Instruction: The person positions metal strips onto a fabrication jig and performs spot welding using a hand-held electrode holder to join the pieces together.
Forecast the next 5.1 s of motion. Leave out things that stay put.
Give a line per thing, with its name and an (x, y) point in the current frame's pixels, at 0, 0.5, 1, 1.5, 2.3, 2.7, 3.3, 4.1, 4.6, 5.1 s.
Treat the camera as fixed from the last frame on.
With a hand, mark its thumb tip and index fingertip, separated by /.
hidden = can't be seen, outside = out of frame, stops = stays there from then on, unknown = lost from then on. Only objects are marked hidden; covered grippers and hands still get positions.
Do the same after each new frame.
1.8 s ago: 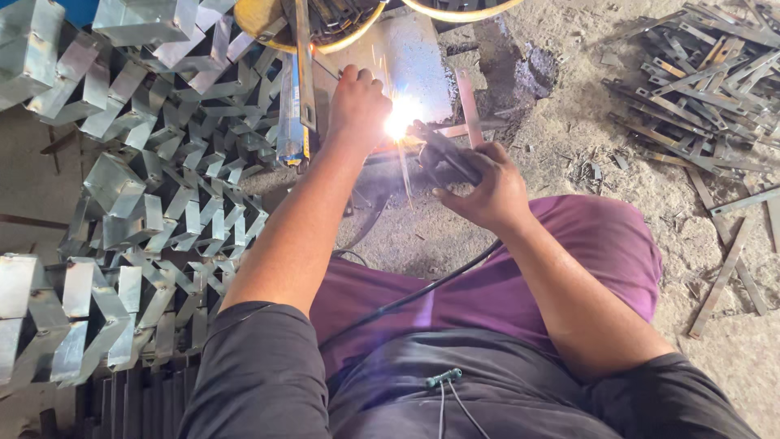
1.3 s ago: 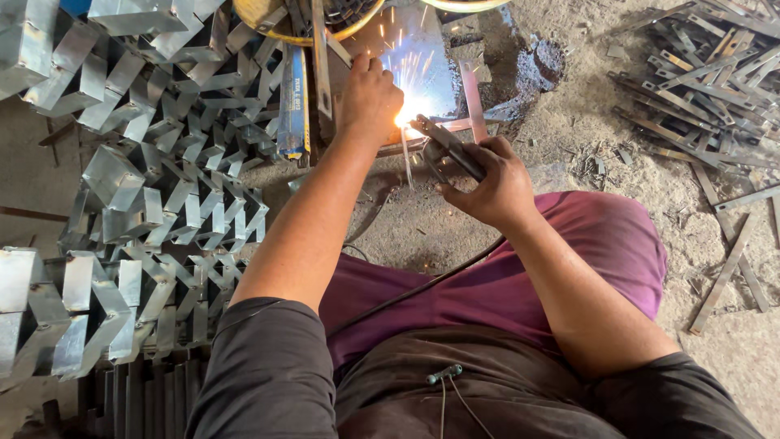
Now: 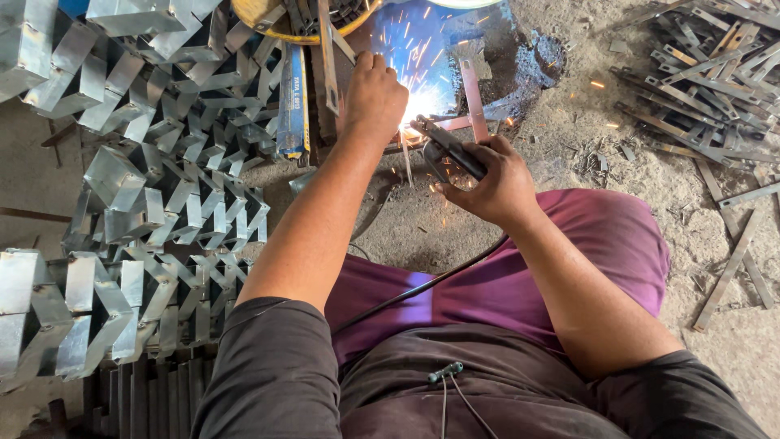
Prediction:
black electrode holder: (451, 149) (520, 109) (772, 262) (714, 315) hidden hidden hidden hidden outside outside
H-shaped welded metal bracket: (368, 73) (368, 65) (367, 131) outside hidden hidden hidden hidden hidden hidden
brownish metal strip with holes: hidden hidden hidden hidden hidden hidden hidden hidden (488, 111) (415, 111)
grey metal strip with holes: hidden hidden hidden hidden hidden hidden hidden outside (496, 163) (557, 81)
left hand: (382, 101)/(380, 98) (396, 82)/(395, 80) (391, 146)/(405, 130) (750, 42)/outside (510, 207)/(510, 193) (517, 207)/(519, 190) (521, 198)/(525, 189) (526, 191)/(528, 175) (464, 148)/(497, 153) (424, 165)/(399, 142)
right hand: (443, 188)/(467, 145) (510, 123)/(529, 104) (759, 280)/(741, 254) (709, 307)/(684, 316) (732, 158)/(739, 167) (441, 108)/(455, 95) (345, 33)/(356, 7) (405, 7)/outside (541, 184)/(536, 184) (573, 164)/(557, 139)

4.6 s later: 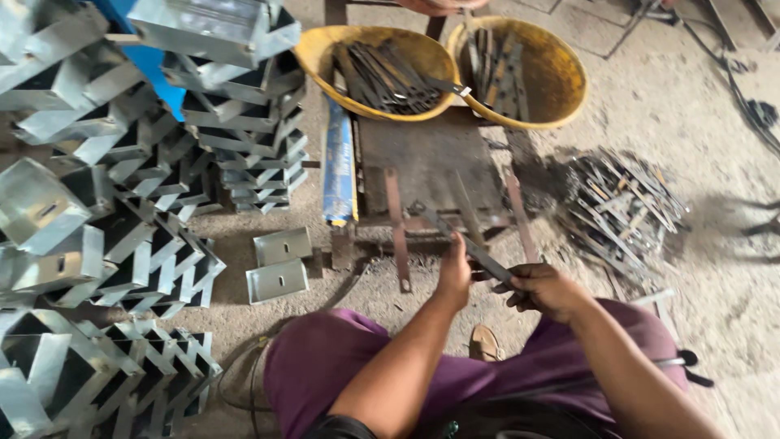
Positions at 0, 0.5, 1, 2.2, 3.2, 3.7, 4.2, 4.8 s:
brownish metal strip with holes: (466, 210) (450, 199) (417, 217) (428, 225) (454, 228) stops
grey metal strip with holes: (475, 252) (559, 206) (525, 236) (554, 226) (530, 220) (530, 217) (536, 225) (558, 230)
left hand: (454, 234)/(472, 244) (440, 240)/(422, 214) (410, 241)/(394, 224) (403, 241)/(384, 254) (383, 235)/(374, 234) stops
right hand: (511, 277)/(501, 276) (559, 266)/(546, 245) (530, 265)/(520, 261) (555, 249)/(538, 239) (524, 248)/(533, 231) (527, 246)/(529, 233) (551, 250)/(552, 249) (538, 287)/(554, 298)

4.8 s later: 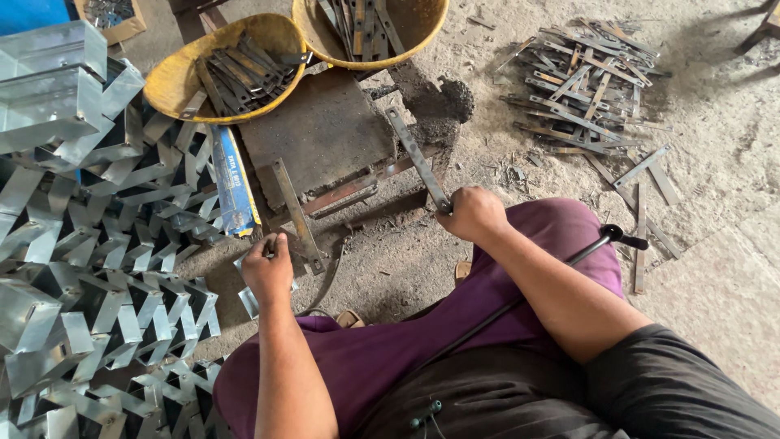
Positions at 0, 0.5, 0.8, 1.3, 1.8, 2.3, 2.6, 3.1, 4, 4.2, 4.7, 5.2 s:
brownish metal strip with holes: (297, 216) (297, 216) (297, 216) (297, 216) (297, 216) (297, 216) (297, 216) (297, 216) (297, 216) (297, 216) (286, 239) (292, 237)
grey metal strip with holes: (419, 161) (412, 168) (412, 168) (412, 168) (412, 168) (412, 168) (412, 168) (412, 168) (412, 168) (412, 168) (416, 182) (419, 180)
flat metal crossbar strip: hidden hidden hidden (406, 39) (397, 46) (341, 210) (345, 216) (341, 199) (349, 200) stops
left hand: (282, 236)/(274, 237) (277, 235)/(269, 236) (266, 233)/(265, 234) (260, 227)/(257, 226) (256, 228)/(255, 225) (315, 210)/(326, 181) (355, 223)/(355, 211) (367, 194)/(362, 179) (370, 201)/(366, 185) (359, 208)/(357, 184) (322, 233)/(315, 199) (316, 227)/(315, 196)
right hand: (437, 218)/(460, 221) (437, 208)/(462, 195) (410, 113)/(424, 111) (399, 52)/(405, 25) (407, 53)/(422, 22) (413, 234)/(400, 204) (398, 260)/(389, 231) (397, 286)/(379, 269) (394, 278)/(378, 261) (397, 268)/(382, 250) (407, 193)/(382, 165) (400, 196)/(381, 167)

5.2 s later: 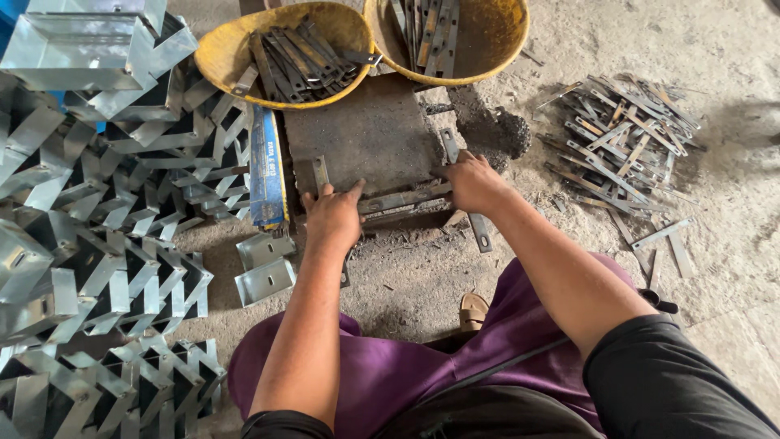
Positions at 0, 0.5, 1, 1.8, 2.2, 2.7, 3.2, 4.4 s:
black electrode holder: (653, 301) (657, 304) (660, 306) (671, 195) (594, 197) (577, 196) (582, 185) (582, 196)
brownish metal strip with holes: (330, 217) (352, 196) stops
grey metal strip with holes: (466, 190) (488, 172) stops
flat metal crossbar strip: (396, 199) (390, 199) (407, 193) (416, 187) (416, 183) (415, 180) stops
left hand: (357, 212)/(363, 182) (403, 231)/(400, 189) (432, 227)/(426, 186) (438, 223)/(430, 181) (439, 222)/(429, 179) (438, 216)/(428, 175) stops
right hand: (446, 202)/(434, 170) (560, 197)/(576, 170) (656, 302)/(626, 309) (652, 195)/(628, 195) (533, 226)/(547, 187) (525, 224)/(535, 191) (523, 215)/(532, 182) (525, 227)/(536, 190)

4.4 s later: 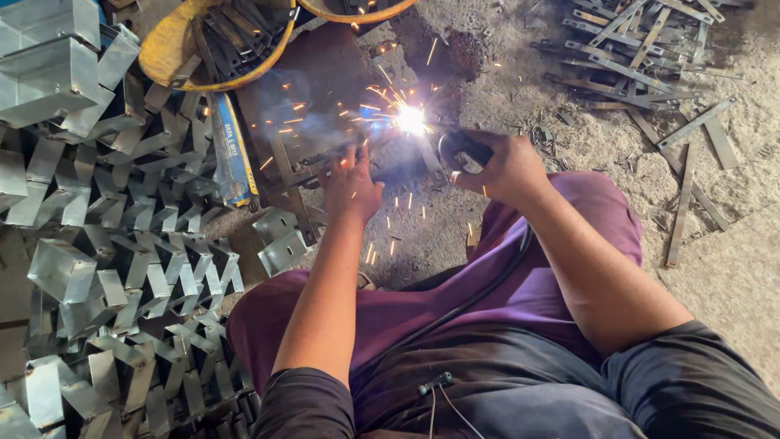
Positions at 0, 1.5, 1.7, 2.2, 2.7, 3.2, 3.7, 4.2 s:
black electrode holder: (466, 146) (495, 104) (520, 89) (310, 243) (295, 254) (292, 249) stops
left hand: (380, 185)/(362, 145) (389, 182)/(364, 139) (394, 185)/(366, 141) (336, 187)/(333, 159) (378, 185)/(360, 149) (377, 186)/(355, 152) (383, 183)/(365, 148) (383, 184)/(359, 150)
right hand: (458, 180)/(466, 132) (504, 105)/(502, 91) (542, 93)/(513, 92) (323, 260)/(306, 209) (298, 270)/(284, 230) (300, 267)/(286, 228) (296, 269)/(280, 233) (298, 263)/(270, 233)

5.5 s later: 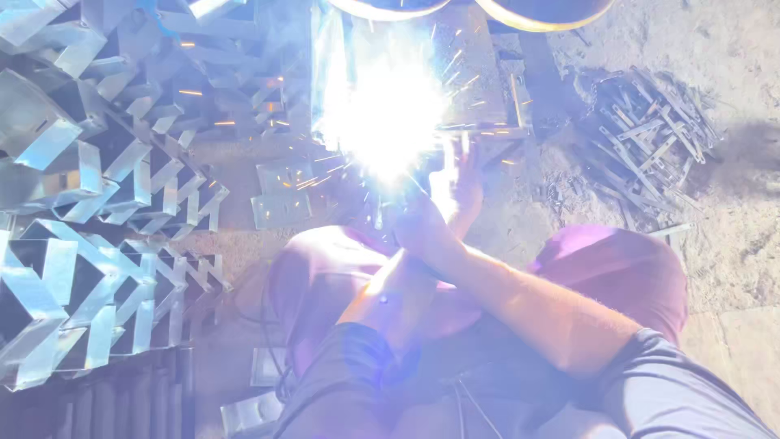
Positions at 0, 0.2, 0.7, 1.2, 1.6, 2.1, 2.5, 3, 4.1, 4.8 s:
black electrode holder: (390, 195) (376, 195) (598, 145) (601, 163) (563, 153) (508, 167) (505, 170) (512, 170) (495, 165) (537, 142)
brownish metal strip with holes: (383, 141) (383, 141) (383, 141) (374, 149) (384, 105) (398, 39) (414, 48) (413, 50) (436, 49) (427, 40)
grey metal strip with holes: (524, 128) (524, 128) (524, 128) (504, 155) (487, 148) (463, 137) (471, 151) (462, 164) hidden (481, 142)
flat metal crossbar strip: (458, 132) (451, 139) (441, 150) (430, 150) (458, 94) (424, 89) (433, 92) (428, 86) (448, 82) (445, 90)
left hand: (467, 175)/(467, 139) (464, 173)/(467, 140) (464, 161)/(456, 148) (442, 150)/(439, 151) (467, 109)/(471, 100) (429, 99)/(430, 89) (439, 103)/(440, 95) (439, 101)/(418, 100) (457, 98)/(447, 93) (451, 96)/(447, 91)
right hand: (388, 208)/(384, 177) (395, 224)/(394, 176) (636, 158)/(594, 159) (620, 169)/(591, 165) (558, 175)/(558, 159) (494, 195)/(509, 163) (491, 197)/(505, 166) (493, 197)/(509, 155) (490, 203)/(503, 160) (529, 169)/(538, 156)

